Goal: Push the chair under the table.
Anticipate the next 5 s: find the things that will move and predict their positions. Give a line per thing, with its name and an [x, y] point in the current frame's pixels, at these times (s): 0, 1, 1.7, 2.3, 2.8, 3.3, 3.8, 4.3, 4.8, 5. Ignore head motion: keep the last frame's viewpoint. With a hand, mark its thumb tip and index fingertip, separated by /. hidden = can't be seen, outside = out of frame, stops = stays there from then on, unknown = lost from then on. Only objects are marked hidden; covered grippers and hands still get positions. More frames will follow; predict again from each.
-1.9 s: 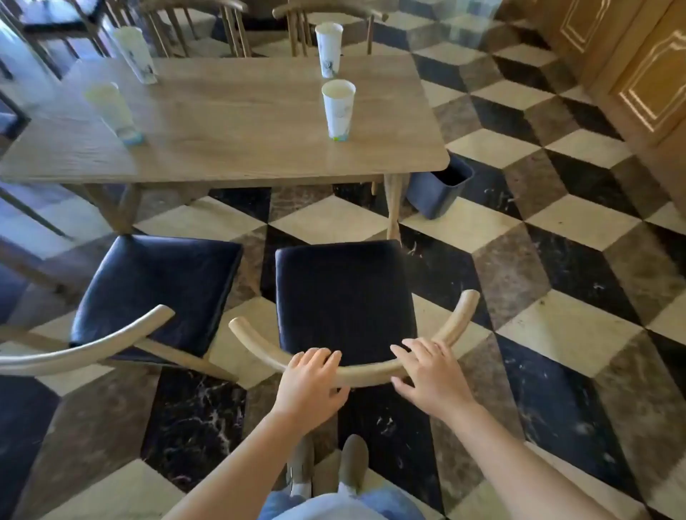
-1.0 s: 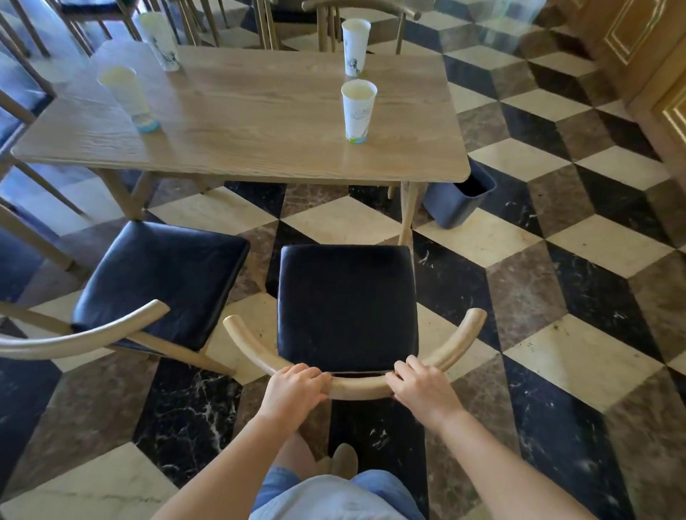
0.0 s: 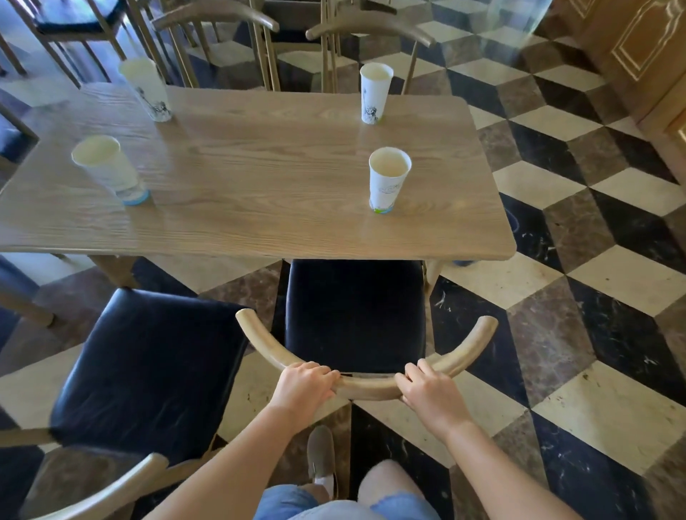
wooden chair with black seat: [357, 327] [367, 315] [356, 305] stops
wooden chair with black seat: [139, 386] [139, 386] [139, 386] [139, 386] [139, 386] [144, 388] [154, 386] [170, 377] [199, 330] [205, 324]
left hand: [326, 401]/[330, 386] [344, 364]/[349, 342] [255, 435]/[251, 432] outside outside outside outside outside [7, 416]/[31, 392] [25, 409]/[42, 386]
right hand: [416, 411]/[411, 394] [414, 365]/[410, 344] [313, 436]/[311, 405] outside outside outside outside outside [80, 444]/[84, 425] [102, 413]/[105, 395]

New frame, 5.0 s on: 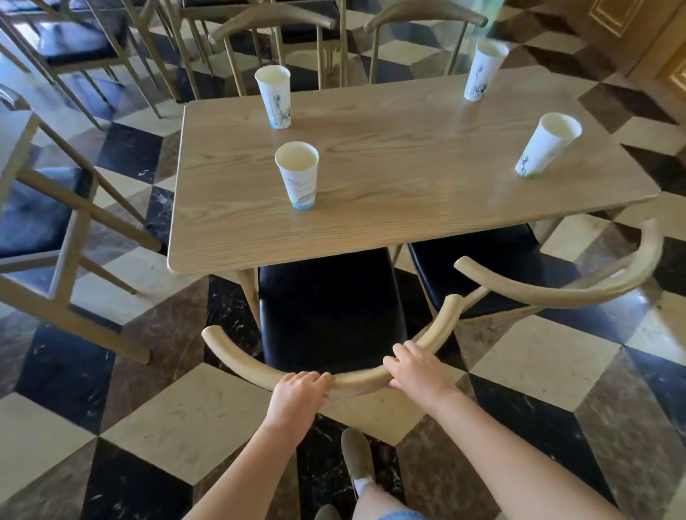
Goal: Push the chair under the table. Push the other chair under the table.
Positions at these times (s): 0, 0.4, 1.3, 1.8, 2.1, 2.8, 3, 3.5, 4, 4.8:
wooden chair with black seat: [332, 324] [329, 306] [316, 122] stops
left hand: [323, 409]/[327, 386] [328, 339]/[330, 324] [270, 325]/[258, 312] [91, 302]/[71, 279] outside [18, 127]/[6, 105] [35, 106]/[25, 87] [48, 42]/[47, 29] [98, 7]/outside outside
right hand: [401, 397]/[402, 379] [383, 326]/[384, 315] [288, 307]/[294, 291] [106, 283]/[114, 261] [10, 269]/[23, 244] [35, 129]/[46, 115] [54, 109]/[64, 98] [66, 40]/[79, 37] [110, 0]/[120, 0] outside

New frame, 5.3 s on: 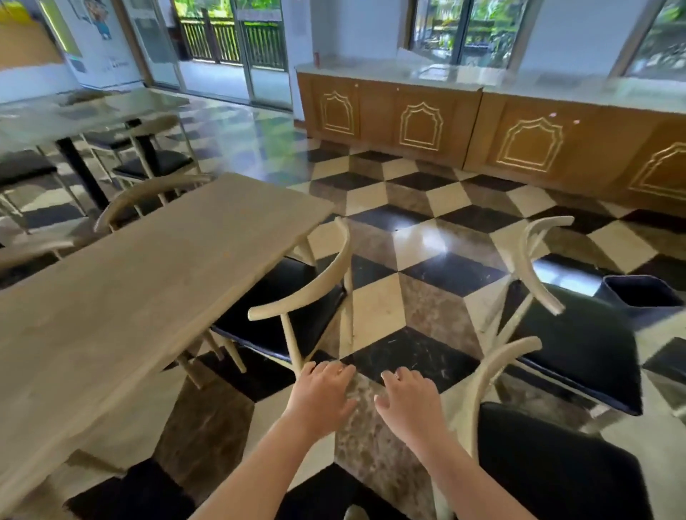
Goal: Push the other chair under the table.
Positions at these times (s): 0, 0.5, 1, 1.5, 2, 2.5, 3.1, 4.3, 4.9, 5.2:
wooden chair with black seat: [547, 456] [547, 456] [547, 456] [538, 466] [542, 467] [607, 494] outside outside stops
left hand: [360, 390]/[357, 359] [439, 334]/[451, 316] [469, 363]/[493, 361] [453, 396]/[480, 406] [456, 385]/[478, 396] [521, 403]/[546, 409] [621, 448]/[651, 455] [605, 308]/[608, 305] [545, 237]/[559, 233] [536, 228]/[550, 227]
right hand: [376, 386]/[382, 370] [448, 371]/[461, 367] [473, 403]/[501, 406] [461, 449]/[485, 454] [443, 447]/[465, 454] [517, 464]/[538, 476] outside [619, 323]/[640, 332] [551, 254]/[566, 253] [544, 250]/[554, 252]

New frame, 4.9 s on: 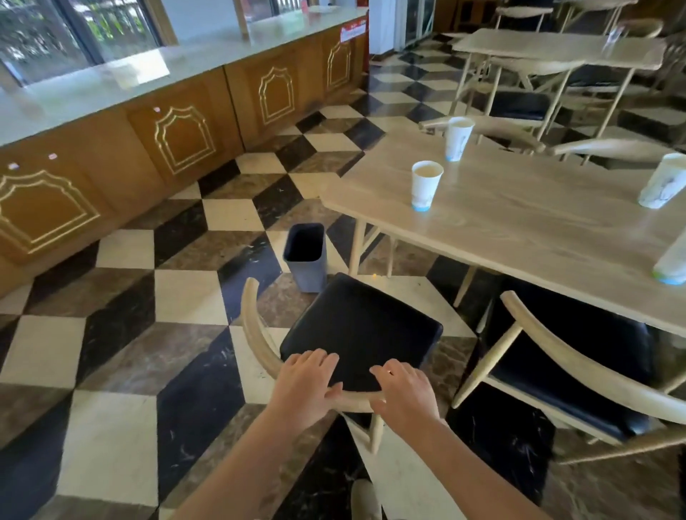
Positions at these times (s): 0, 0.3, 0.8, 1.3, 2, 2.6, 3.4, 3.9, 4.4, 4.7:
wooden chair with black seat: [354, 338] [354, 338] [346, 352] [348, 352] [373, 329] [390, 311] [393, 312] [403, 291] stops
left hand: [343, 381]/[338, 354] [300, 369]/[301, 345] [256, 388]/[273, 368] [244, 371]/[263, 353] [293, 331]/[310, 315] [336, 293]/[350, 278] [355, 272]/[364, 259] [407, 254]/[407, 246] [488, 349]/[495, 333] [600, 493]/[607, 464]
right hand: [373, 387]/[369, 361] [343, 378]/[341, 359] [313, 399]/[324, 384] [309, 406]/[322, 392] [356, 370]/[369, 354] [405, 319]/[413, 307] [408, 286]/[418, 277] [428, 262]/[442, 261] [514, 369]/[536, 366] outside/[685, 516]

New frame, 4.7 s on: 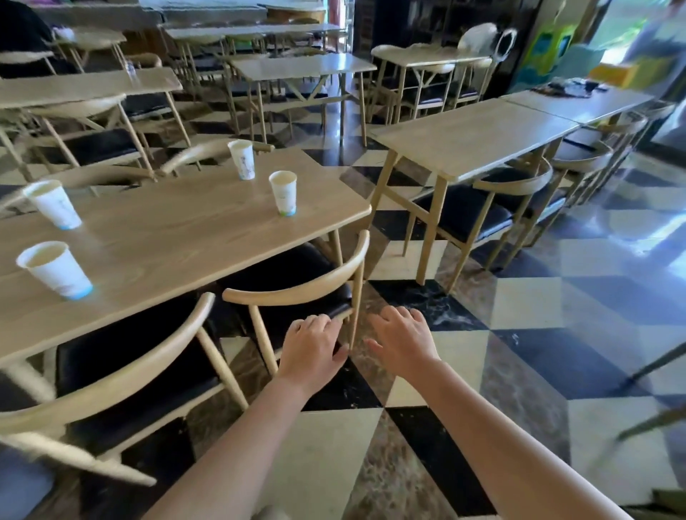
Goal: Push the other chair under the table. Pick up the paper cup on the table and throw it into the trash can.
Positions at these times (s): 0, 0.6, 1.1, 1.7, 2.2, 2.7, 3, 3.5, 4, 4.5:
white printed paper cup: [284, 193] [284, 193] [284, 193] [284, 193] [284, 193] [284, 193] [284, 193] [284, 193] [283, 190] [266, 156]
white printed paper cup: [242, 159] [242, 159] [242, 159] [242, 159] [242, 159] [242, 159] [242, 159] [242, 159] [243, 157] [256, 143]
left hand: [345, 346]/[336, 330] [437, 277]/[429, 264] [457, 218]/[448, 211] [435, 179]/[424, 173] [386, 143]/[375, 140] [333, 144]/[323, 150] [320, 148]/[312, 148] [297, 154]/[293, 164] [307, 182]/[299, 174] [283, 152]/[286, 146]
right hand: [364, 338]/[369, 316] [459, 273]/[461, 261] [468, 221]/[467, 213] [447, 168]/[440, 162] [390, 139]/[382, 134] [330, 132]/[320, 131] [302, 129]/[294, 127] [277, 141]/[267, 136] [264, 150]/[258, 150] [271, 138]/[274, 131]

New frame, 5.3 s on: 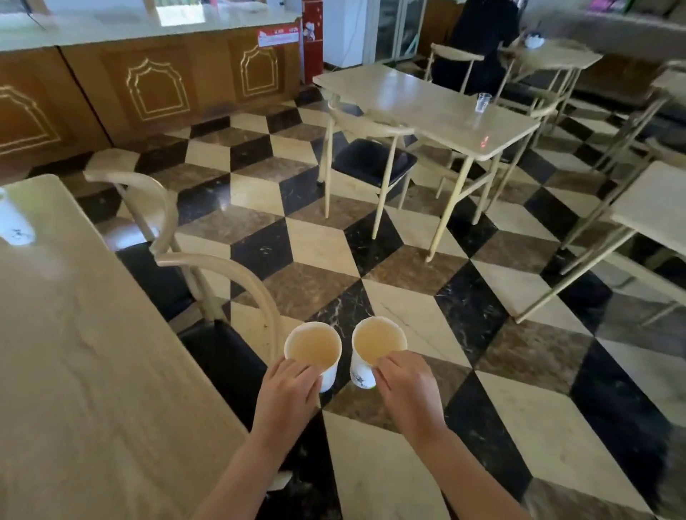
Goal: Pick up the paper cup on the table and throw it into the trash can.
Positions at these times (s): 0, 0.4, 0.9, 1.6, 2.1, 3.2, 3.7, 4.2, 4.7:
white printed paper cup: [314, 355] [377, 297] [370, 214] [286, 154] [225, 132] [91, 120] outside outside outside
white printed paper cup: [375, 351] [425, 303] [408, 220] [312, 147] [247, 123] [96, 112] [2, 130] outside outside
left hand: [310, 378]/[315, 380] [383, 306]/[385, 310] [375, 222]/[377, 218] [295, 154]/[296, 149] [236, 131]/[232, 125] [105, 113]/[98, 108] [10, 131]/[2, 128] outside outside
right hand: [380, 384]/[381, 383] [430, 326]/[432, 317] [414, 230]/[414, 223] [325, 147]/[327, 138] [255, 120]/[251, 113] [108, 104]/[108, 98] [13, 119]/[12, 115] outside outside

